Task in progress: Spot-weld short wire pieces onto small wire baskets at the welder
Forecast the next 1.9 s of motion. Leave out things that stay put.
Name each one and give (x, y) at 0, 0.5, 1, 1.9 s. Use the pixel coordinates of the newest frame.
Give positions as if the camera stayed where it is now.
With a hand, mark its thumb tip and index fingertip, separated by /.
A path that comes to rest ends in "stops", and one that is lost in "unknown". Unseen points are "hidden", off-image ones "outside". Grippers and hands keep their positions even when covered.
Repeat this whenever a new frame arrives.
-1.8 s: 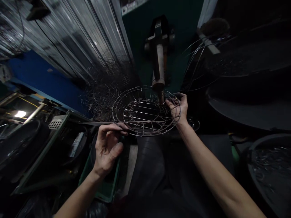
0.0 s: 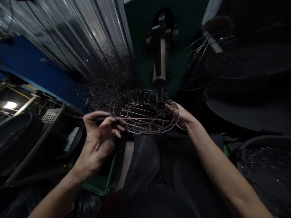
round wire basket: (145, 112) (155, 104) (146, 108) (146, 106)
right hand: (165, 105)/(166, 104) (165, 99)/(170, 97) (163, 98)/(170, 97) (163, 99)/(172, 97)

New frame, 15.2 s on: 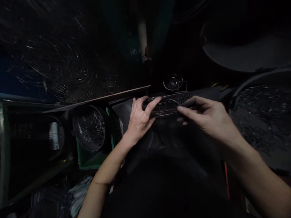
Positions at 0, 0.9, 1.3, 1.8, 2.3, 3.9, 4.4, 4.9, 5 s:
round wire basket: (166, 105) (161, 90) (161, 87) (161, 80) (161, 75) (165, 106) (163, 103) (166, 101) (166, 101)
short wire piece: (173, 102) (162, 86) (161, 84) (160, 77) hidden hidden hidden hidden hidden
short wire piece: hidden hidden hidden hidden hidden hidden hidden (173, 97) (167, 93)
left hand: (152, 113)/(158, 97) (148, 102)/(155, 86) (148, 98)/(153, 83) (147, 92)/(152, 77) (148, 88)/(152, 72) (153, 117)/(148, 95) (149, 109)/(151, 90) (152, 108)/(158, 91) (153, 108)/(159, 92)
right hand: (182, 109)/(182, 107) (162, 93)/(161, 93) (162, 90)/(161, 90) (160, 84)/(159, 84) (160, 79)/(159, 81) unknown

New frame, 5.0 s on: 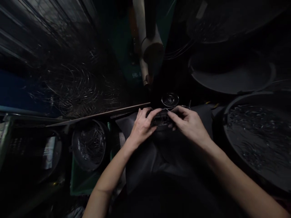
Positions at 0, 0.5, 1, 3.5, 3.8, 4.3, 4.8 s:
round wire basket: (166, 117) (168, 111) (162, 100) (164, 104) (163, 104) (161, 95) (163, 93)
short wire piece: (167, 110) (168, 106) (160, 98) hidden hidden hidden hidden
short wire piece: hidden hidden hidden (174, 104) (162, 100) (161, 93) hidden
left hand: (154, 123)/(159, 109) (152, 119)/(159, 105) (149, 110)/(155, 97) (150, 113)/(155, 99) (149, 112)/(156, 99) (149, 104)/(155, 92) (150, 102)/(155, 89)
right hand: (171, 114)/(171, 117) (167, 109)/(167, 111) (162, 102)/(162, 103) (185, 110)/(183, 108) (163, 102)/(165, 104) (162, 96)/(163, 97) (162, 95)/(163, 95)

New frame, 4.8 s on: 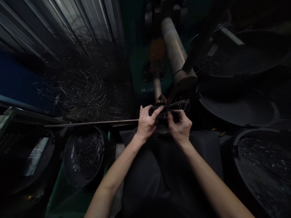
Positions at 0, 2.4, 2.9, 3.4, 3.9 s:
round wire basket: (169, 111) (171, 123) (168, 122) (169, 117) (170, 111)
left hand: (154, 117)/(162, 106) (153, 132)/(157, 116) (153, 127)/(161, 115) (152, 122)/(161, 111) (153, 118)/(160, 106)

